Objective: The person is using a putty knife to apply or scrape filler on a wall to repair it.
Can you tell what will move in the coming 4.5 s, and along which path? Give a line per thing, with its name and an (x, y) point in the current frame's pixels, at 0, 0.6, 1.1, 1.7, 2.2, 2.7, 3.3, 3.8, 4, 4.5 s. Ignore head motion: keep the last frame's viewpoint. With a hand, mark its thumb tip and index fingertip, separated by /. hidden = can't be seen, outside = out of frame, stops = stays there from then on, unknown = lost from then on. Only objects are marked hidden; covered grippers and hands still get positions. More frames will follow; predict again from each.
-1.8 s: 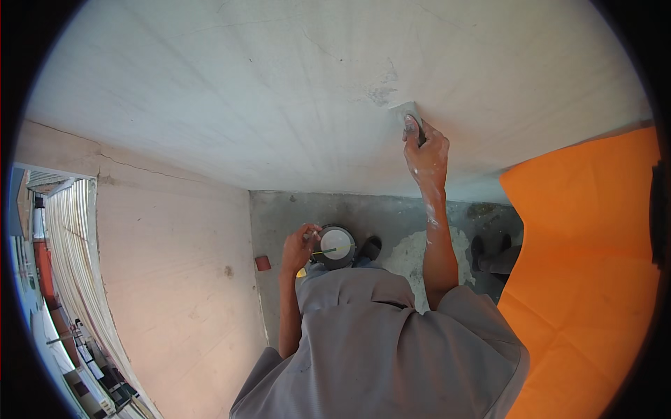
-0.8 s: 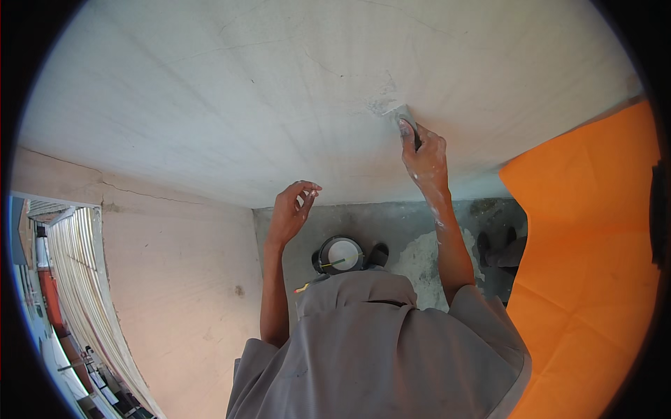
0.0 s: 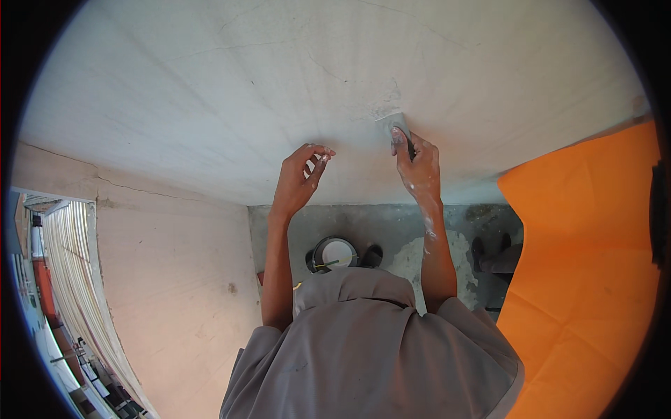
metal putty knife with wooden handle: (398, 132) (401, 133) (405, 132) (394, 138) (422, 116) (410, 115) (417, 113) (376, 138) (375, 136) (383, 144)
left hand: (325, 158)/(331, 153) (329, 156)/(328, 146) (321, 146)/(321, 137) (328, 153)/(325, 136) (333, 148)/(337, 142) (326, 134)/(330, 128) (330, 141)/(333, 136) (371, 175)/(395, 170) (366, 168)/(396, 162) (366, 173)/(370, 166)
right hand: (395, 131)/(399, 151) (398, 136)/(400, 137) (404, 136)/(411, 135) (395, 139)/(391, 160) (428, 122)/(428, 116) (412, 125)/(414, 122) (416, 116)/(412, 130) (381, 145)/(383, 149) (377, 143)/(375, 150) (383, 145)/(368, 160)

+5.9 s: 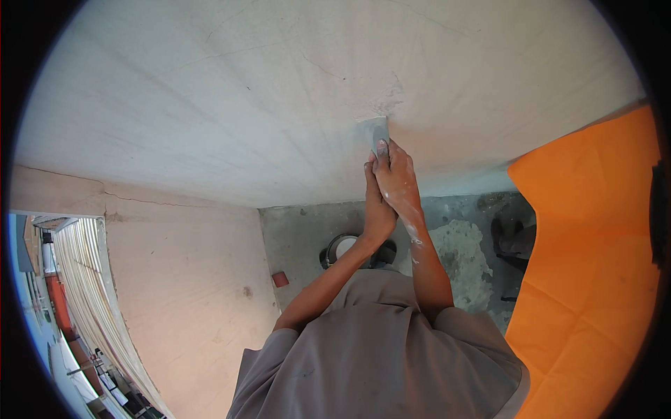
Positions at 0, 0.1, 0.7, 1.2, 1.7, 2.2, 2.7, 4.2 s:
metal putty knife with wooden handle: (380, 139) (381, 140) (376, 138) (376, 128) (369, 128) (374, 126) stops
left hand: (393, 184)/(370, 155) (391, 183)/(372, 154) (396, 181)/(371, 151) (396, 178)/(365, 143) (376, 167)/(359, 137) (381, 169)/(361, 139) (389, 173)/(366, 141) (372, 174)/(353, 144)
right hand: (382, 141)/(377, 155) (380, 143)/(372, 158) (378, 138)/(376, 149) (376, 133)/(376, 138) (370, 130)/(361, 146) (372, 126)/(362, 145) (378, 127)/(372, 146) (373, 127)/(362, 148)

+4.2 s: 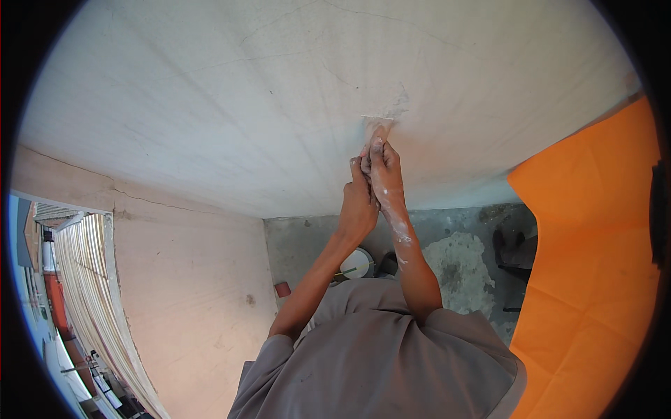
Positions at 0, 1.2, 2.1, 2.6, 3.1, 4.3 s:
left hand: (375, 180)/(357, 152) (371, 182)/(357, 154) (376, 181)/(360, 155) (381, 178)/(360, 149) (381, 188)/(369, 157) (363, 173)/(349, 146)

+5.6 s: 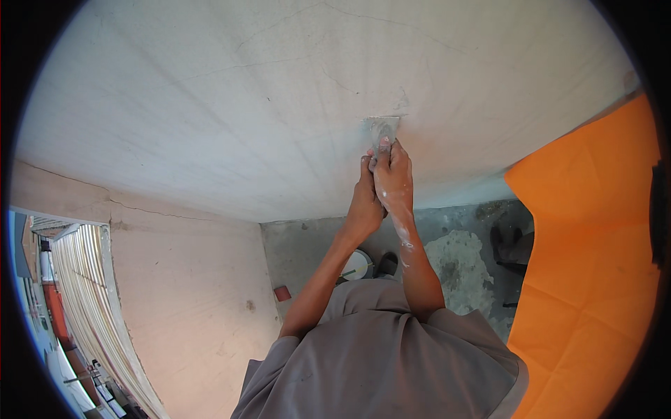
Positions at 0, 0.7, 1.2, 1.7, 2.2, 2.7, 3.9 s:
left hand: (382, 179)/(363, 146) (383, 183)/(369, 154) (385, 183)/(368, 153) (388, 180)/(370, 147) (376, 181)/(363, 152) (373, 181)/(357, 155) (370, 187)/(358, 158)

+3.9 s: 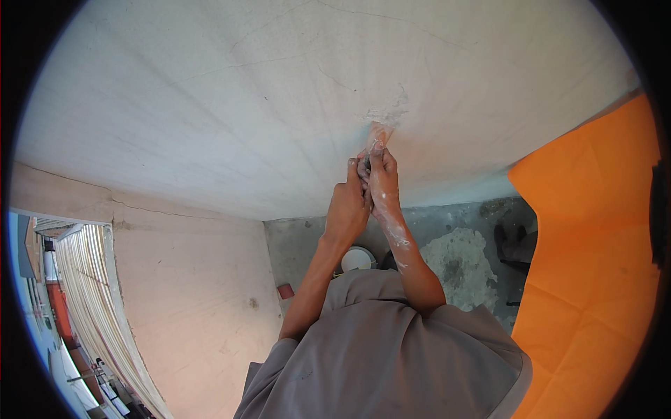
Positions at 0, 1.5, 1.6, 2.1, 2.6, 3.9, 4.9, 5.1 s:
metal putty knife with wooden handle: (375, 144) (382, 133) (382, 131) (382, 141) (382, 137) stops
left hand: (363, 187)/(351, 158) (384, 187)/(377, 155) (378, 180)/(367, 150) (388, 189)/(374, 160) (373, 185)/(358, 152) (377, 188)/(358, 154) (385, 190)/(365, 150) (387, 189)/(366, 152)
right hand: (378, 139)/(361, 159) (382, 129)/(372, 151) (383, 126)/(368, 146) (384, 137)/(375, 157) (384, 133)/(366, 156) (377, 133)/(364, 156) (377, 129)/(373, 153) (379, 128)/(374, 151)

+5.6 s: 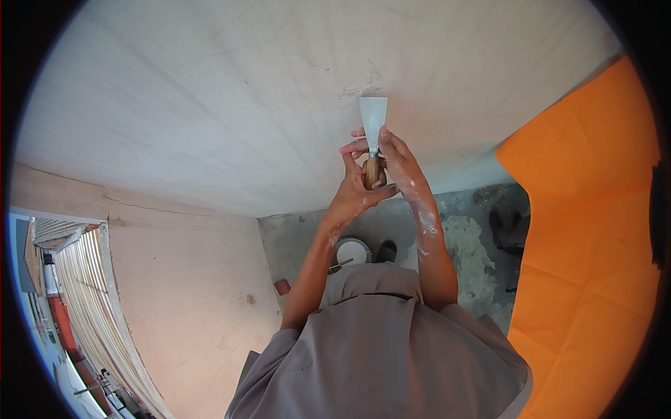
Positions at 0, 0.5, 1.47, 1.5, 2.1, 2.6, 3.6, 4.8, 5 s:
metal putty knife with wooden handle: (373, 136) (373, 139) (365, 122) (365, 123) (369, 118) (363, 135) stops
left hand: (391, 188)/(368, 146) (392, 189)/(394, 175) (370, 147)/(379, 143) (370, 147)/(381, 143) (378, 145)/(392, 151) (358, 156)/(377, 165) (364, 136)/(385, 131) (362, 137)/(383, 136) (362, 139)/(379, 139)
right hand: (381, 124)/(355, 138) (384, 128)/(362, 131) (367, 108)/(353, 127) (366, 109)/(354, 127) (365, 102)/(357, 124) (368, 132)/(353, 137) (374, 142)/(376, 133) (370, 142)/(373, 138) (369, 143)/(369, 141)

